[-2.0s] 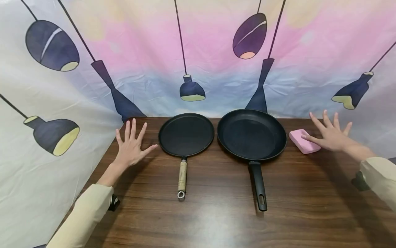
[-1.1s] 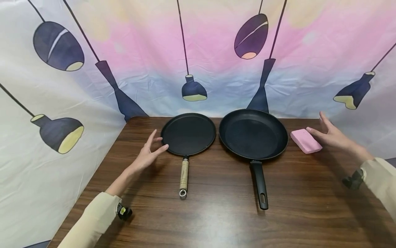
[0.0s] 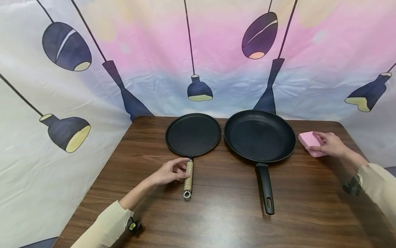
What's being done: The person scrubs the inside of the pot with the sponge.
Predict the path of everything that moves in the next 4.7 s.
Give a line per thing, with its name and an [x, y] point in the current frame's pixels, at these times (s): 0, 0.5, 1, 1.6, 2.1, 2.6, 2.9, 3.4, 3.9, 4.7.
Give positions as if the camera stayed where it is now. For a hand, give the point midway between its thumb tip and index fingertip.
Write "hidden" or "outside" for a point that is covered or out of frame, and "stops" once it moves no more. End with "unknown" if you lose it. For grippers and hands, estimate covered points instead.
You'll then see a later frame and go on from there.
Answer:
pink sponge: [314, 144] [314, 135] [286, 115] [225, 120] [201, 136] [199, 141] [187, 144] [182, 146] [199, 141] [200, 121]
right hand: [309, 140] [310, 130] [280, 112] [220, 118] [197, 133] [195, 141] [184, 146] [178, 146] [194, 141] [196, 124]

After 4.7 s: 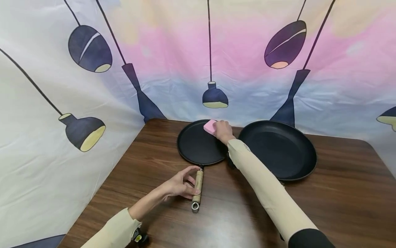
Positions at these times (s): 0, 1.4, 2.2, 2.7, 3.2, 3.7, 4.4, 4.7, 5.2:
pink sponge: [213, 128] [210, 151] [208, 128] [210, 127] [218, 138] [205, 154] [194, 132] [192, 140] [194, 151]
right hand: [209, 130] [207, 152] [204, 129] [205, 131] [212, 140] [201, 156] [189, 133] [188, 141] [190, 154]

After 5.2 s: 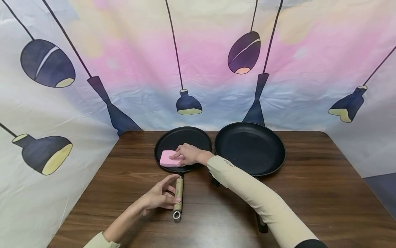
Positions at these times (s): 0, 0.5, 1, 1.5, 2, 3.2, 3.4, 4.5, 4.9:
pink sponge: [172, 158] [172, 145] [175, 146] [179, 161] [181, 135] [186, 137] [186, 135] [188, 138] [196, 143]
right hand: [168, 162] [168, 147] [172, 148] [176, 164] [177, 138] [183, 140] [184, 138] [185, 139] [192, 145]

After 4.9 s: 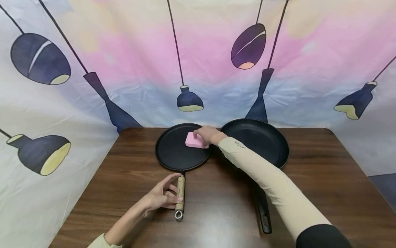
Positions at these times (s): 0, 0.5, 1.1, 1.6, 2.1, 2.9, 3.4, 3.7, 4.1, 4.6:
pink sponge: [197, 141] [185, 156] [171, 138] [194, 135] [189, 153] [184, 133] [189, 142] [191, 151] [207, 131] [238, 128]
left hand: [177, 188] [177, 187] [178, 187] [177, 187] [177, 187] [177, 187] [177, 187] [177, 187] [177, 180] [212, 180]
right hand: [194, 142] [182, 160] [168, 140] [190, 137] [186, 157] [179, 137] [186, 145] [187, 154] [204, 134] [236, 131]

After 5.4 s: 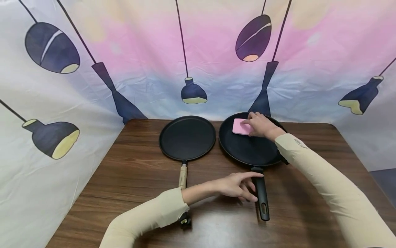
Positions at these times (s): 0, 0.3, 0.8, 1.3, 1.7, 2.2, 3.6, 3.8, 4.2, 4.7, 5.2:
pink sponge: [243, 127] [249, 124] [269, 123] [286, 139] [280, 155] [240, 149] [283, 137] [289, 145] [269, 159] [235, 145] [238, 126]
left hand: [255, 189] [263, 193] stops
right hand: [241, 129] [246, 126] [268, 125] [284, 139] [273, 157] [237, 150] [280, 136] [282, 145] [261, 159] [229, 143] [232, 127]

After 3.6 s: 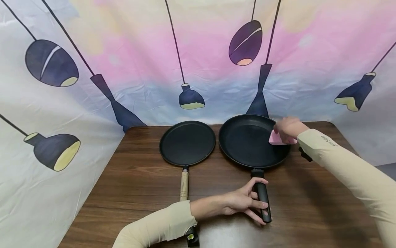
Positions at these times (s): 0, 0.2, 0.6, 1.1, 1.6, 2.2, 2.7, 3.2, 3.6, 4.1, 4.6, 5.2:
pink sponge: [281, 137] [287, 145] [267, 160] [234, 148] [236, 128] [243, 153] [238, 134] [240, 148] [246, 154] [241, 131] [244, 146] [244, 139]
right hand: [278, 137] [280, 145] [260, 160] [228, 146] [230, 129] [236, 156] [234, 135] [236, 149] [242, 156] [237, 132] [241, 146] [242, 140]

